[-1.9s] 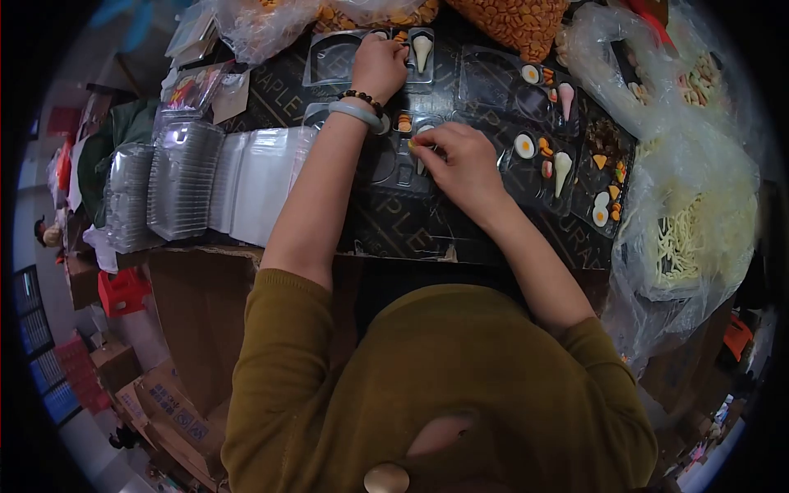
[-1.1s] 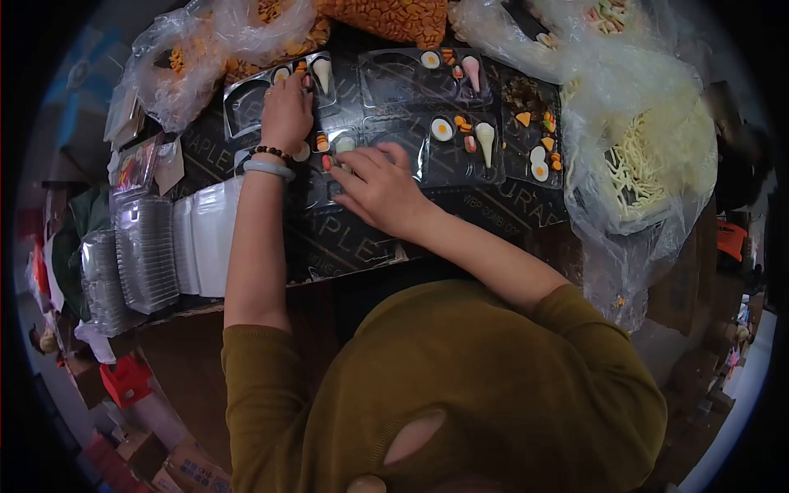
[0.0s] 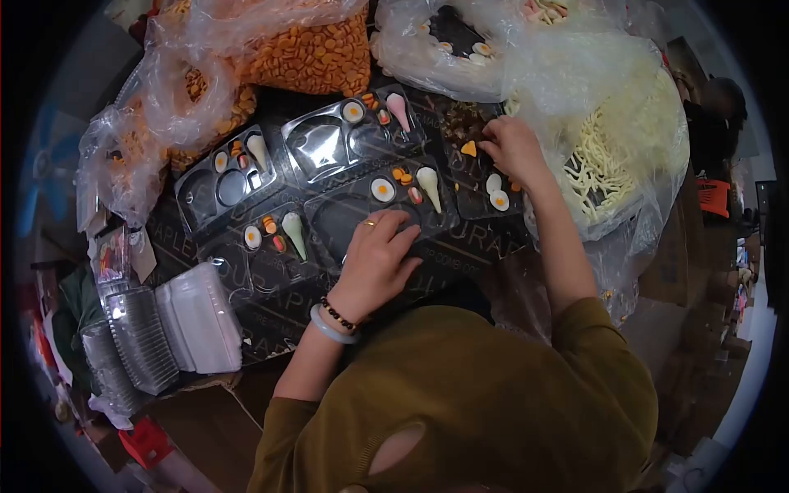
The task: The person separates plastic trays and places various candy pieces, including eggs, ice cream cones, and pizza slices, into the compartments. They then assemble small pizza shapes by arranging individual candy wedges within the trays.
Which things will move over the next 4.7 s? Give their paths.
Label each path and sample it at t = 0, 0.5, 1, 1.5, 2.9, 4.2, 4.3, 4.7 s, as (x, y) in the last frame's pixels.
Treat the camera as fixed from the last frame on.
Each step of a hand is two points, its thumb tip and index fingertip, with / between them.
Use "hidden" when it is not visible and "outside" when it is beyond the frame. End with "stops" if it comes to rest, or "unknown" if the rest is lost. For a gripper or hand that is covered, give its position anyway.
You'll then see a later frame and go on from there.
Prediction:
brown cola bottle gummy: hidden hidden hidden hidden (453, 141) (391, 137) (392, 137) (402, 138)
left hand: (410, 258)/(413, 230) (415, 239)/(427, 208) (412, 237)/(426, 216) (418, 236)/(432, 215) (450, 156)/(436, 131) (385, 141)/(383, 130) (385, 140)/(384, 131) (393, 133)/(386, 126)
right hand: (487, 143)/(489, 131) (442, 216)/(441, 210) (487, 147)/(488, 144) (461, 196)/(462, 187) (465, 141)/(462, 131) (403, 143)/(401, 138) (405, 141)/(401, 137) (428, 128)/(421, 122)

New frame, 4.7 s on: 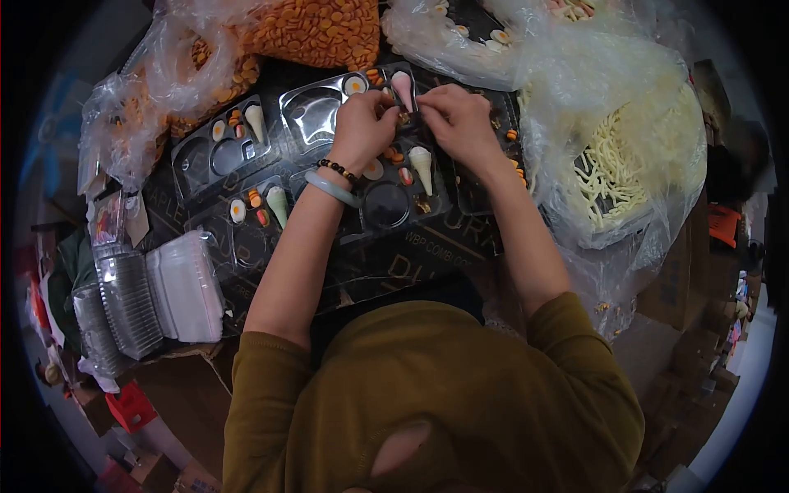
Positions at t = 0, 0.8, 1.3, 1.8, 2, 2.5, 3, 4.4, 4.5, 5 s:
left hand: (395, 112)/(389, 105) (396, 121)/(391, 107) (388, 118)/(383, 112) (394, 121)/(383, 115) (391, 121)/(380, 114) (393, 120)/(387, 118) (390, 120)/(388, 116) (251, 146)/(245, 142) (251, 150)/(246, 146) (272, 169)/(263, 142)
right hand: (432, 110)/(426, 104) (502, 110)/(503, 106) (424, 114)/(415, 102) (406, 117)/(410, 113) (404, 126)/(402, 120) (485, 118)/(482, 106) (495, 118)/(496, 111) (299, 136)/(301, 124) (353, 128)/(353, 117) (506, 113)/(506, 104)

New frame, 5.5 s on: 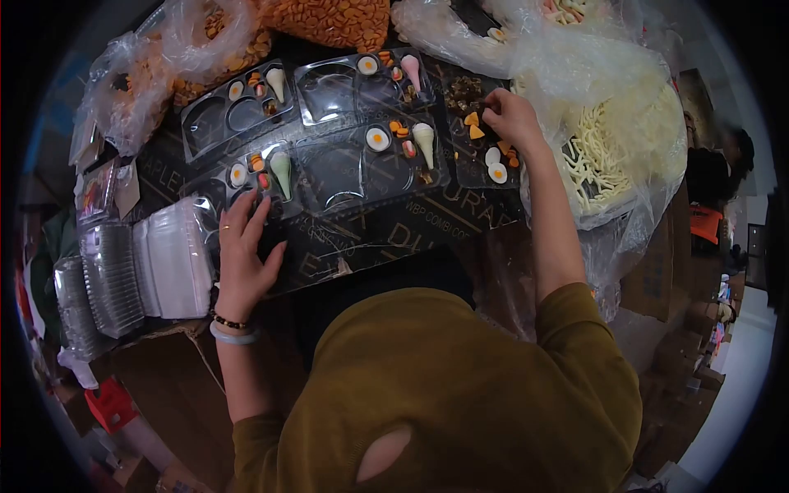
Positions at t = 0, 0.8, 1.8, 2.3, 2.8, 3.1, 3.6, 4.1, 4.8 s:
left hand: (274, 242)/(267, 197) (282, 229)/(272, 209) (284, 230)/(270, 205) (294, 231)/(283, 208) (291, 231)/(281, 205) (290, 231)/(282, 206) (299, 229)/(283, 195) (296, 228)/(287, 194) (146, 150)/(137, 129)
right hand: (488, 110)/(490, 103) (478, 106)/(480, 98) (286, 205)/(281, 196) (284, 197)/(276, 188) (293, 206)/(286, 197) (296, 209)/(278, 195) (334, 220)/(320, 179) (351, 213)/(349, 171) (300, 226)/(284, 193)

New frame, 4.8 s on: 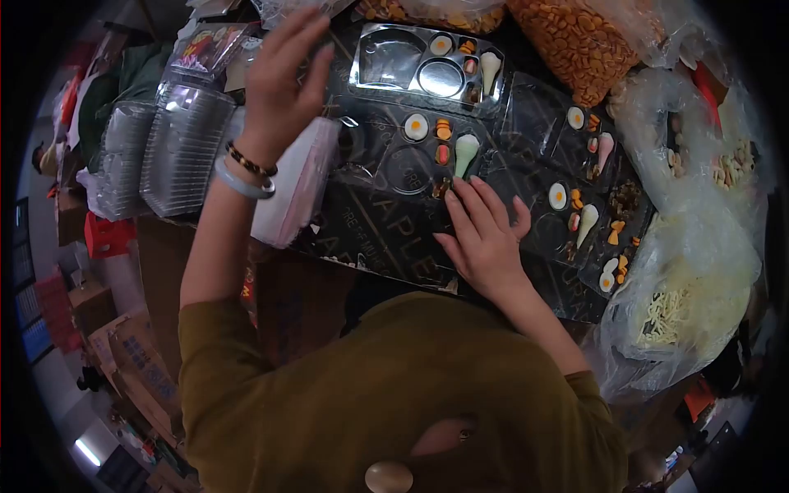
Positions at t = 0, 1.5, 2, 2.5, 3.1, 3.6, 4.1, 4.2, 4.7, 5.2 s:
handful of pizza wedge gummies: hidden outside (529, 148) (551, 114) (557, 116) (559, 118) (549, 113) (550, 113) (549, 112) (554, 129)
pizza wedge gummy: hidden hidden (561, 145) (580, 145) (575, 148) (580, 138) (576, 145) stops
left hand: (325, 50)/(331, 20) outside (542, 139)/(547, 131) (568, 112)/(568, 106) (570, 126)/(568, 118) (573, 128)/(572, 121) (565, 140)/(558, 124) (565, 139)/(558, 123) (564, 133)/(561, 126) (567, 142)/(554, 133)
right hand: (447, 236)/(455, 200) (484, 195)/(488, 176) (576, 150)/(566, 148) (586, 152)/(588, 139) (585, 159)/(581, 149) (588, 148)/(588, 139) (582, 158)/(582, 146) (577, 155)/(576, 144) (572, 159)/(569, 149) (583, 157)/(582, 158)

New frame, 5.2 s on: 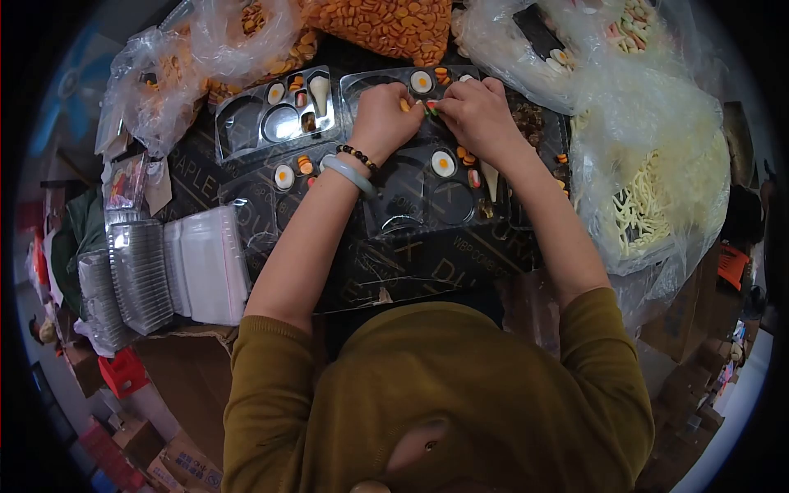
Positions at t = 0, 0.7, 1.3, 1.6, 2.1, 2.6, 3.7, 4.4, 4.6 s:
handful of pizza wedge gummies: (404, 105) (408, 102) (393, 105) (396, 105) (402, 110) (402, 113) (389, 119) hidden hidden
pizza wedge gummy: hidden hidden hidden hidden (419, 95) (442, 117) (431, 114) (441, 112) (435, 114)
left hand: (422, 109)/(408, 108) (434, 119)/(417, 88) (412, 109)/(402, 108) (412, 108)/(401, 107) (410, 84)/(417, 87) (417, 120)/(403, 115) (403, 90)/(410, 85) (419, 107)/(405, 107) (420, 122)/(407, 113)
right hand: (445, 113)/(446, 114) (415, 103)/(415, 95) (426, 129)/(422, 122) (429, 130)/(428, 125) (425, 97)/(422, 88) (449, 113)/(445, 106) (433, 117)/(430, 107) (453, 112)/(451, 104) (442, 116)/(443, 106)

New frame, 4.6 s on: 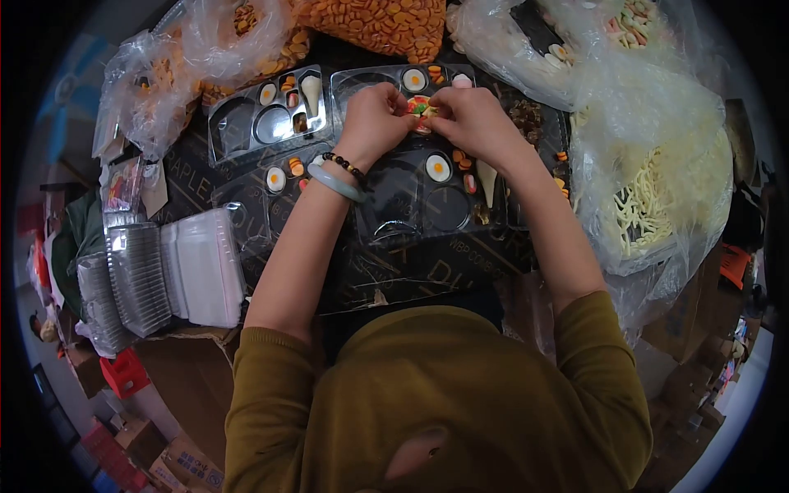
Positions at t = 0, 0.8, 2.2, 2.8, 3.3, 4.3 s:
handful of pizza wedge gummies: hidden hidden (415, 210) (382, 201) (393, 204) (416, 211)
pizza wedge gummy: (429, 112) hidden (446, 131) stops
pizza wedge gummy: hidden hidden (448, 209) (435, 211) (443, 196) (464, 200)
left hand: (414, 120)/(401, 111) (414, 107)/(402, 101) (413, 210)/(418, 174) (413, 199)/(412, 184) (432, 200)/(421, 197) (438, 215)/(428, 173)
right hand: (436, 114)/(437, 103) (433, 123)/(433, 105) (453, 202)/(448, 188) (442, 209)/(443, 202) (453, 205)/(456, 198) (474, 198)/(461, 186)

